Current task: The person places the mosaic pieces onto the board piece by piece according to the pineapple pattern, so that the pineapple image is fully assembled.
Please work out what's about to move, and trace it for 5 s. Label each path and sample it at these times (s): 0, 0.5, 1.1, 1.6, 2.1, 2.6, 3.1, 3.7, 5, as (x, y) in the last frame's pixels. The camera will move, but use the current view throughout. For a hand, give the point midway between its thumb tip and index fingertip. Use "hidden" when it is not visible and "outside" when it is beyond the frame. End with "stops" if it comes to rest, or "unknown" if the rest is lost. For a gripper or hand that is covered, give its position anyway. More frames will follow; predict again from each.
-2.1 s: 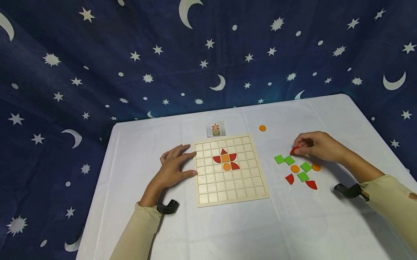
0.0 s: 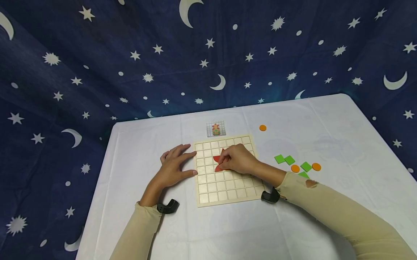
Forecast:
green square tile: (280, 159) (280, 159) (280, 159) (280, 159) (279, 159) (278, 159) (262, 158) (233, 173) (228, 175)
right hand: (221, 168) (221, 169) (238, 159) (275, 154) (283, 159) (281, 162) (266, 162) (236, 176) (232, 178)

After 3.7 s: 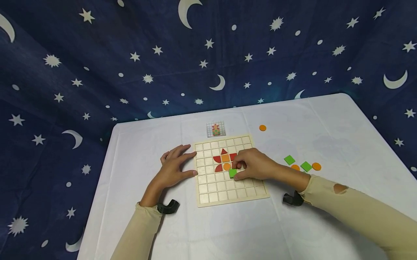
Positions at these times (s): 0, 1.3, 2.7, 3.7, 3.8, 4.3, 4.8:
orange round tile: (263, 128) (263, 128) (263, 128) (263, 129) (263, 129) (255, 144) (243, 164)
right hand: (236, 176) (232, 178) (258, 133) (264, 129) (264, 130) (256, 146) (244, 167)

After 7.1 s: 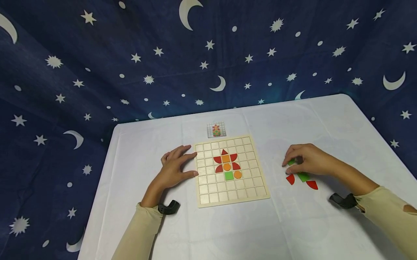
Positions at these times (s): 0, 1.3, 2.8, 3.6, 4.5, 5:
orange round tile: hidden (290, 163) (236, 167) (221, 176) stops
right hand: (286, 171) (291, 166) (237, 171) (220, 179) stops

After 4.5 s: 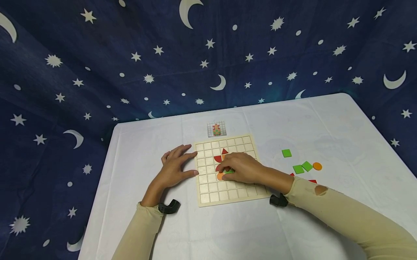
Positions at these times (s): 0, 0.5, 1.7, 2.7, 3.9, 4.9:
orange round tile: (317, 166) (317, 166) (317, 166) (316, 163) (262, 168) (233, 184)
right hand: (221, 178) (222, 178) (296, 157) (318, 166) (263, 171) (233, 188)

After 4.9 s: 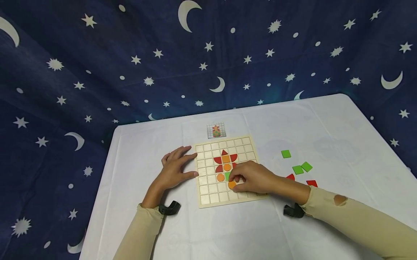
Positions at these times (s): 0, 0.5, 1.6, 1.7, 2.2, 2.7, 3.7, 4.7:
green square tile: (286, 154) (286, 154) (286, 154) (286, 154) (286, 154) (285, 154) (265, 165) (239, 184)
right hand: (233, 189) (232, 189) (234, 186) (238, 182) (279, 154) (287, 154) (267, 169) (240, 187)

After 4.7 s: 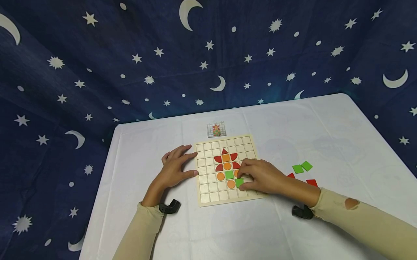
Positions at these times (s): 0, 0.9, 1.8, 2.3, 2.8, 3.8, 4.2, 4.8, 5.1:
green square tile: (298, 169) (298, 169) (298, 168) (297, 167) (282, 166) (224, 185) stops
right hand: (240, 186) (245, 184) (298, 172) (299, 172) (283, 171) (225, 189) (223, 190) (225, 188) (227, 187)

